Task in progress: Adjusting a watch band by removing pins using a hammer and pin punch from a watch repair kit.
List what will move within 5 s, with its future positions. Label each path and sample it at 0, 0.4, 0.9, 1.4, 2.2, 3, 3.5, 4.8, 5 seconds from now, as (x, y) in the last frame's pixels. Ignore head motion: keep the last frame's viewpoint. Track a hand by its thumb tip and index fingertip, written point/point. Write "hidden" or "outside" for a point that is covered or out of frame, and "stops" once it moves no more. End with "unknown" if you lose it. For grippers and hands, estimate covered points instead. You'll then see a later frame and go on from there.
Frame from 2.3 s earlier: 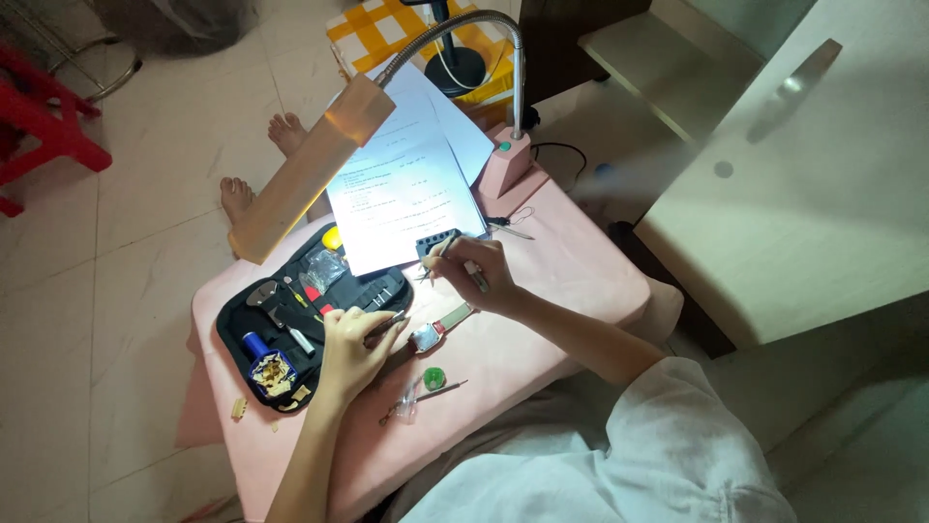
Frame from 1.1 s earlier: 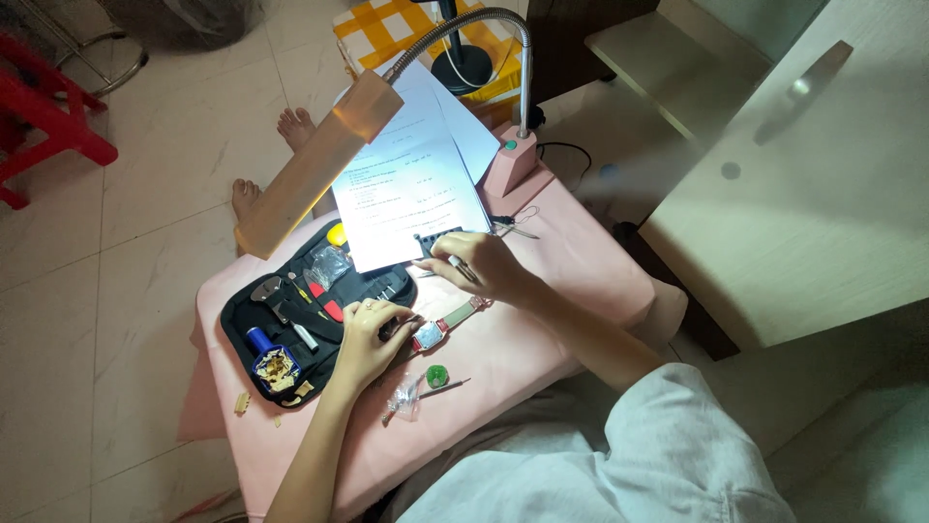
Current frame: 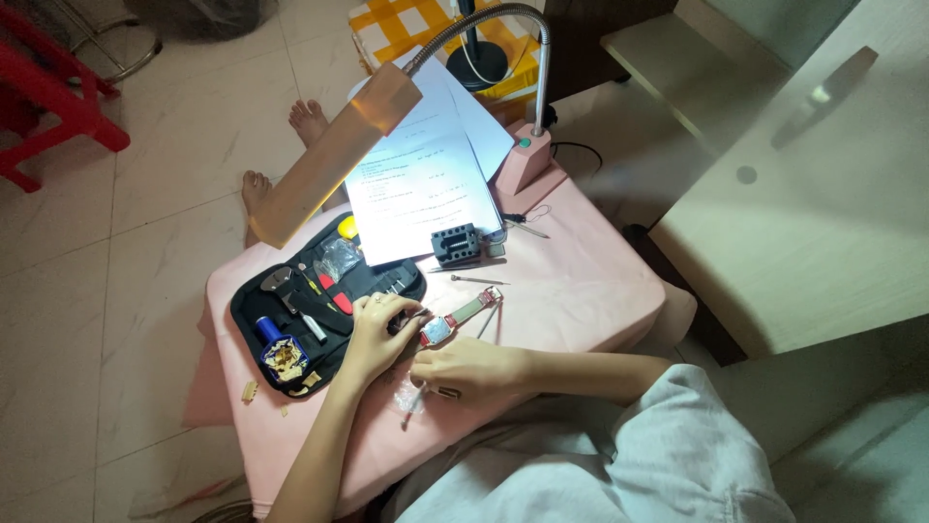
small metal watch hammer: (470, 353) (480, 336) (446, 271) (458, 274) stops
thin metal pin punch: hidden hidden (399, 278) (415, 291) (417, 297) stops
right hand: (456, 390)/(423, 381) (468, 371)/(445, 378) (405, 279)/(410, 277) (415, 289)/(415, 282) (414, 295)/(416, 292) stops

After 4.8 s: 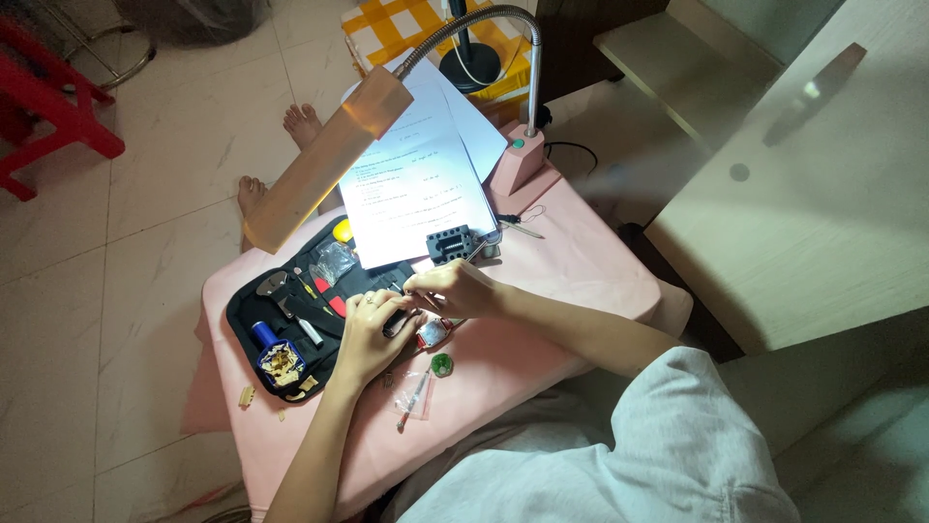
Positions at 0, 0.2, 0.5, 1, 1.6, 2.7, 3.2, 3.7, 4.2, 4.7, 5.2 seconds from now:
small metal watch hammer: (453, 279) (453, 280) (453, 282) (462, 265) (513, 357) (435, 273) (433, 276) (429, 272) (431, 272) (432, 271) (401, 280)
right hand: (409, 296)/(408, 294) (411, 296)/(410, 295) (409, 298)/(408, 295) (425, 274)/(414, 241) (469, 332)/(458, 329) (459, 270)/(454, 269) (460, 275)/(456, 274) (457, 274)/(451, 273) (457, 271)/(451, 269) (458, 272)/(454, 272) (407, 297)/(407, 275)

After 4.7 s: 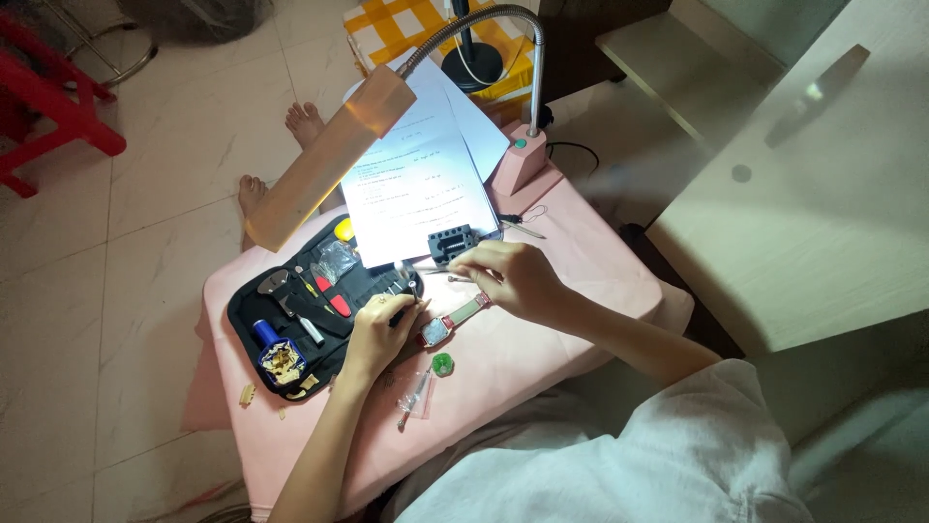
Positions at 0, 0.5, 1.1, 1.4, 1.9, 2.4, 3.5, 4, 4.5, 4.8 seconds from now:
small metal watch hammer: (434, 270) (403, 279) (404, 281) (403, 285) (403, 291) (400, 301) (399, 302) (401, 306) (405, 316) (403, 316)
right hand: (460, 271)/(456, 271) (409, 296)/(409, 274) (417, 285)/(414, 278) (417, 288)/(415, 279) (416, 292)/(412, 285) (414, 296)/(410, 291) (414, 296)/(408, 292) stops

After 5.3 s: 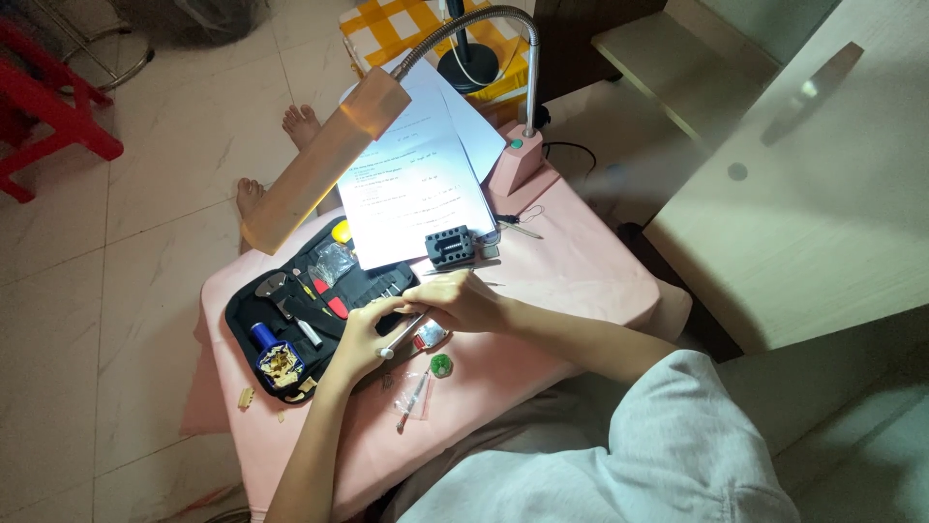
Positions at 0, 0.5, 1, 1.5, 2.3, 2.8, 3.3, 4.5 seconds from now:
small metal watch hammer: (409, 328) (412, 342) (409, 325) (410, 327) (413, 320) (437, 294) (430, 274) (431, 284)
right hand: (411, 306)/(403, 302) (410, 311)/(403, 310) (409, 301)/(402, 300) (409, 302)/(402, 301) (412, 300)/(407, 295) (444, 303)/(445, 291) (445, 272)/(447, 274) (446, 282)/(447, 283)

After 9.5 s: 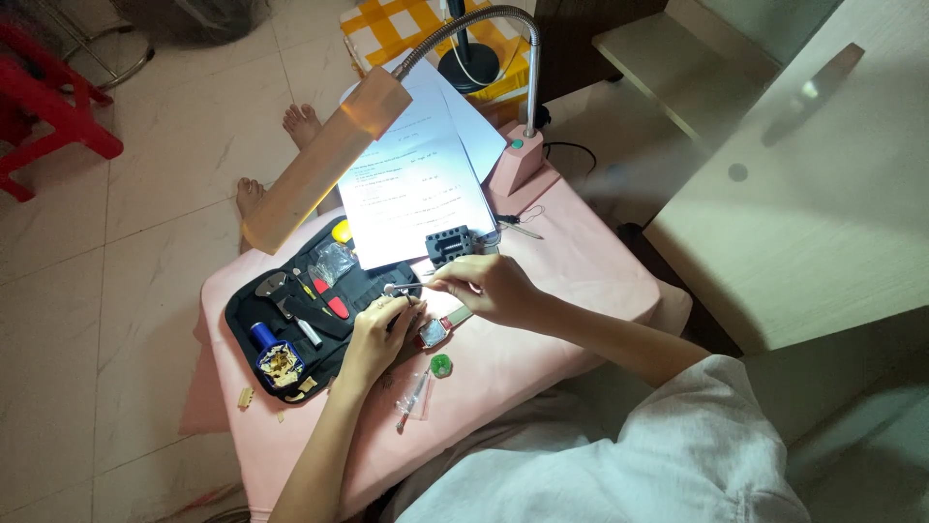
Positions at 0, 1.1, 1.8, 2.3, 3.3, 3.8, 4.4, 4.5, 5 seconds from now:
small metal watch hammer: (424, 285) (433, 274) (477, 300) (494, 298) (531, 294) stops
right hand: (435, 283)/(432, 282) (449, 276)/(448, 277) (487, 299)/(488, 296) (408, 300)/(402, 291) (411, 289)/(413, 291) (408, 300)/(412, 301) (409, 308)/(411, 307) (409, 308)/(411, 308) (411, 315)/(409, 316)

